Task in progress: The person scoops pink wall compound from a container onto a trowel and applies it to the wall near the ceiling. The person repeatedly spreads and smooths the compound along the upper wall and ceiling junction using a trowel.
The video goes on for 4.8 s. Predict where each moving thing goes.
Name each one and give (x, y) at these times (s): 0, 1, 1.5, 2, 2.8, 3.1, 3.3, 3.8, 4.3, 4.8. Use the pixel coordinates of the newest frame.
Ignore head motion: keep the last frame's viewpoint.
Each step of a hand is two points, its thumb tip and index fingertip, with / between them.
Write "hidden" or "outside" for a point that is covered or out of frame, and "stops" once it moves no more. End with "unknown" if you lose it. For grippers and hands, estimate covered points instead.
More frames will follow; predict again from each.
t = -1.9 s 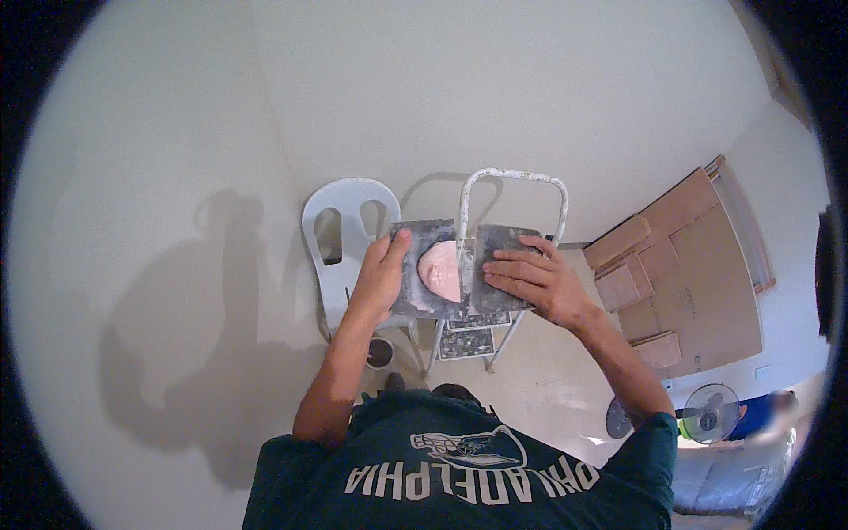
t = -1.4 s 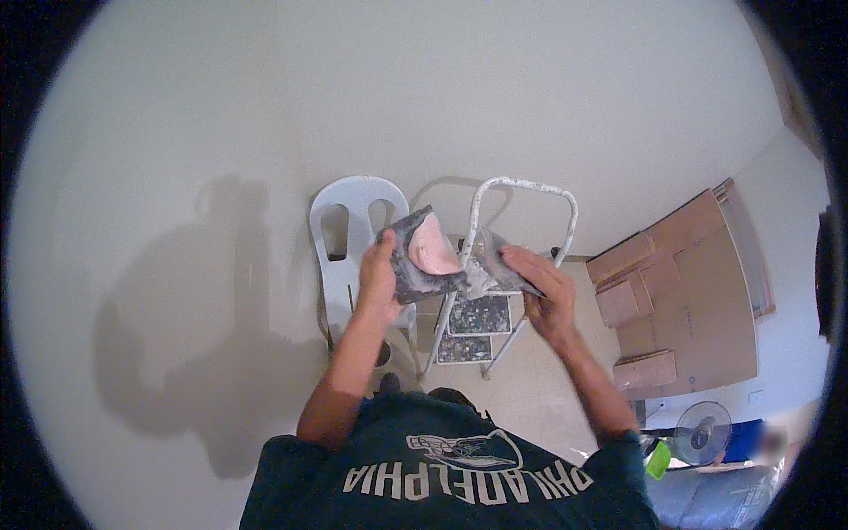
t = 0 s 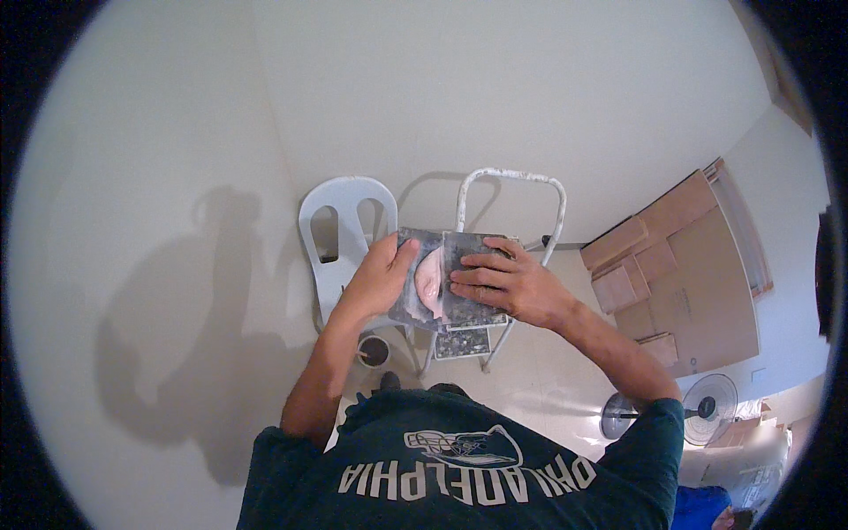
metal scraper with a large blob of pink compound: (423, 280) (397, 221) (450, 263) (428, 263) (425, 279) (432, 256) (456, 263) (461, 299) (422, 258) (441, 233)
metal scraper with a pink-smeared edge: (476, 277) (465, 256) (489, 238) (467, 273) (489, 278) (489, 272) (493, 269) (551, 262) (552, 241) (536, 237)
left hand: (415, 239)/(419, 250) (361, 238)/(366, 220) (441, 274)/(442, 242) (402, 247)/(415, 240) (411, 238)/(417, 243) (407, 237)/(418, 235) (429, 238)/(435, 234) (442, 277)/(461, 280) (410, 243)/(426, 239) (428, 218)/(434, 221)
right hand: (488, 303)/(457, 290) (478, 264)/(499, 233) (489, 248)/(511, 212) (481, 294)/(464, 265) (501, 303)/(474, 287) (496, 295)/(489, 262) (495, 291)/(477, 260) (563, 260)/(546, 255) (569, 236)/(557, 235) (543, 231)/(538, 235)

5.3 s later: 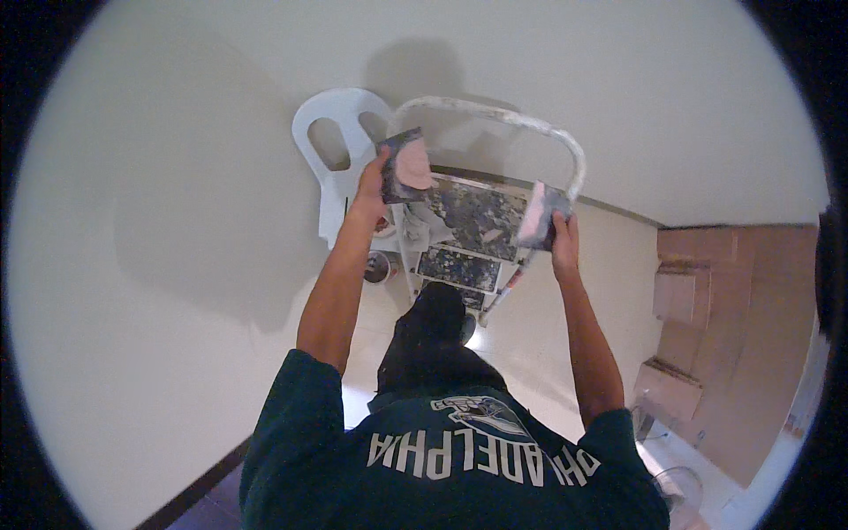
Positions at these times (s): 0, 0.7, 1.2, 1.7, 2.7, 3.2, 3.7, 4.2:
metal scraper with a large blob of pink compound: (405, 166) (407, 185) (325, 172) (68, 144) hidden hidden hidden hidden
metal scraper with a pink-smeared edge: (543, 217) (518, 132) (489, 151) (311, 104) hidden hidden hidden hidden
left hand: (380, 148)/(400, 151) (371, 167)/(396, 171) (277, 164)/(322, 163) (50, 152)/(79, 123) unknown
right hand: (555, 209)/(550, 208) (513, 108)/(514, 111) (479, 141)/(485, 134) (298, 81)/(331, 88) unknown

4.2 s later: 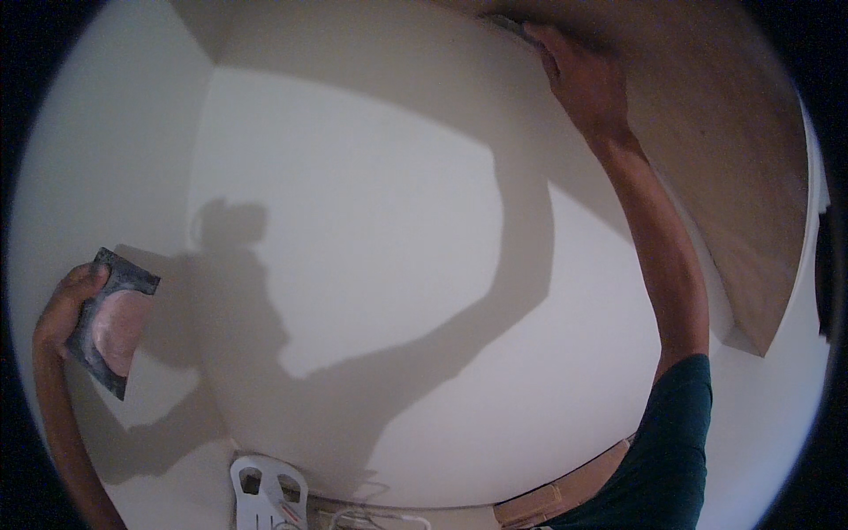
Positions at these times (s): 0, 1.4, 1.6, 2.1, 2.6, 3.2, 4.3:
metal scraper with a large blob of pink compound: (114, 322) (101, 308) (109, 299) (388, 439) (438, 467) (487, 455) (504, 368)
metal scraper with a pink-smeared edge: (514, 29) (474, 252) (446, 443) (499, 460) (545, 437) (551, 451) (696, 304)
left hand: (102, 263)/(110, 280) (137, 235)/(132, 232) (185, 262)/(170, 242) (415, 446)/(397, 408) (434, 445)/(440, 447) (489, 424)/(483, 432) (517, 340)/(506, 342)
right hand: (537, 48)/(531, 27) (495, 270)/(483, 249) (464, 448)/(461, 428) (507, 461)/(501, 455) (542, 451)/(541, 440) (553, 471)/(541, 460) (709, 314)/(698, 306)

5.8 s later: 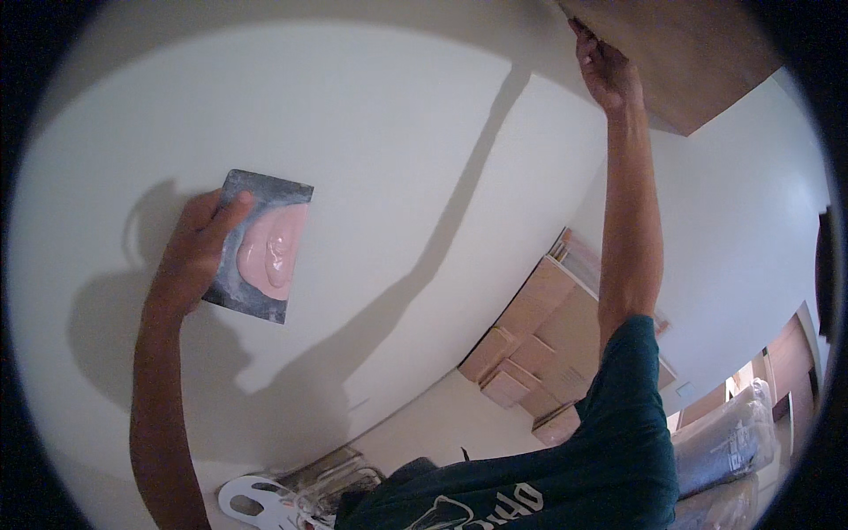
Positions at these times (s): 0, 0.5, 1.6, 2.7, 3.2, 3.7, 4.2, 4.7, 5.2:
metal scraper with a large blob of pink compound: (261, 245) (270, 241) (346, 269) (337, 175) (359, 177) (369, 172) (360, 170) (364, 170) (386, 167)
metal scraper with a pink-smeared edge: (575, 23) hidden (519, 225) (513, 172) hidden hidden hidden hidden hidden
left hand: (241, 202)/(236, 203) (253, 197)/(252, 206) (323, 214)/(334, 226) (376, 122)/(359, 148) (392, 121)/(365, 148) (404, 116)/(378, 147) (395, 109)/(368, 141) (394, 112)/(370, 149) (417, 105)/(391, 147)
right hand: (611, 31)/(590, 19) outside (539, 239)/(536, 225) (543, 177)/(533, 178) (604, 21)/(586, 15) (608, 16)/(600, 9) (607, 32)/(591, 18) (621, 38)/(600, 23) (634, 31)/(624, 19)

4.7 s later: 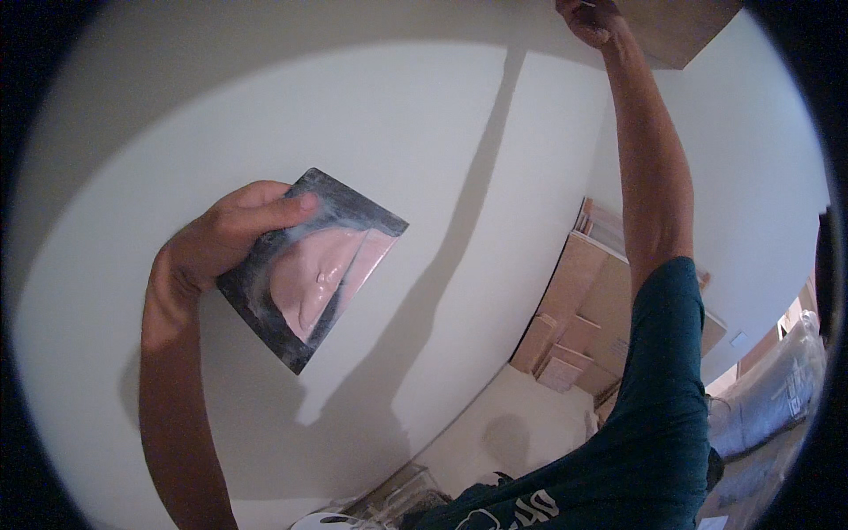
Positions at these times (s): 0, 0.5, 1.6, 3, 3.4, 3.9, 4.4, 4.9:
metal scraper with a large blob of pink compound: (313, 268) (329, 264) (330, 262) (317, 244) (372, 245) (386, 266) (403, 243) (397, 162)
metal scraper with a pink-smeared edge: hidden hidden hidden (545, 149) (505, 270) (470, 280) (481, 266) (521, 227)
left hand: (315, 201)/(319, 232) (333, 187)/(335, 230) (328, 185)/(326, 219) (321, 175)/(319, 197) (361, 187)/(373, 204) (392, 210)/(396, 230) (414, 194)/(415, 216) (404, 114)/(401, 134)
right hand: outside outside outside (563, 153)/(552, 151) (500, 300)/(490, 270) (478, 314)/(454, 285) (484, 302)/(464, 270) (524, 244)/(522, 225)

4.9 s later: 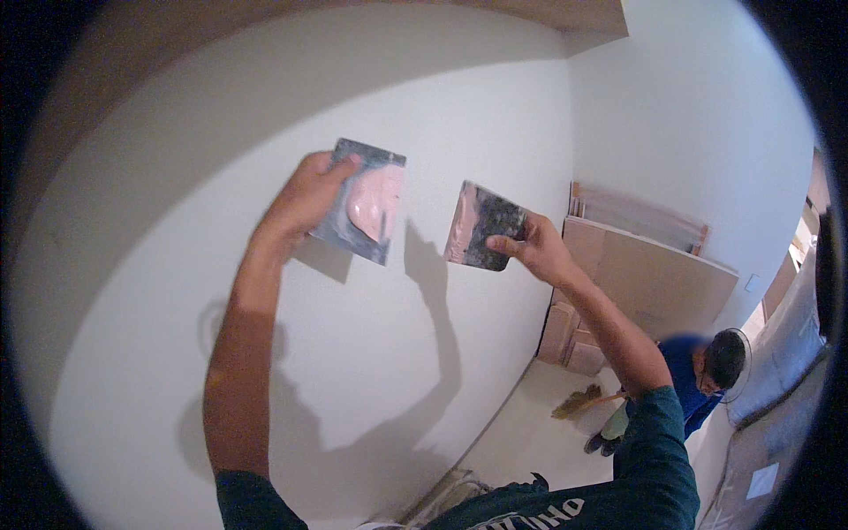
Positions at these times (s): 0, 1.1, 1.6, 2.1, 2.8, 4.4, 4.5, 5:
metal scraper with a large blob of pink compound: (362, 200) (356, 178) (357, 179) (353, 179) (359, 177) (343, 211) (336, 208) (435, 363)
metal scraper with a pink-smeared edge: (485, 228) hidden hidden hidden hidden (540, 60) (550, 141) (540, 359)
left hand: (356, 159)/(361, 176) (354, 125)/(359, 150) (352, 127)/(358, 149) (348, 138)/(343, 152) (350, 130)/(344, 155) (325, 130)/(324, 155) (317, 147)/(326, 169) (402, 345)/(414, 338)
right hand: (491, 242)/(486, 225) outside outside outside outside (558, 55)/(547, 51) (560, 150)/(549, 152) (540, 372)/(545, 358)

